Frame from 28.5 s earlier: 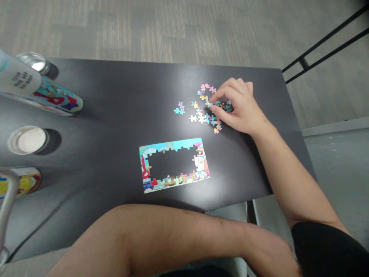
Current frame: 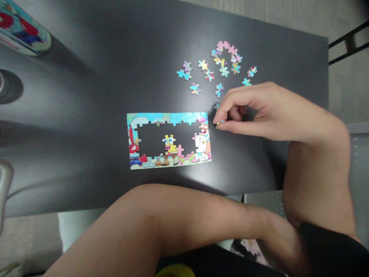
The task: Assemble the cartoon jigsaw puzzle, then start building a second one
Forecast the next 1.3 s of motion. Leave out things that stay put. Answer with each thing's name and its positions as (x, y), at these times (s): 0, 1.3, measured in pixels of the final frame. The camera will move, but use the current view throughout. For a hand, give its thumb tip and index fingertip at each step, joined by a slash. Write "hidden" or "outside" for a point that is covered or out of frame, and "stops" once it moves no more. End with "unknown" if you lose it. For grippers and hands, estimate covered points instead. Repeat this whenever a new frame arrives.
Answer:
yellow and pink puzzle piece: (221, 123) (176, 141)
right hand: (216, 130)/(220, 130) (183, 140)/(178, 141)

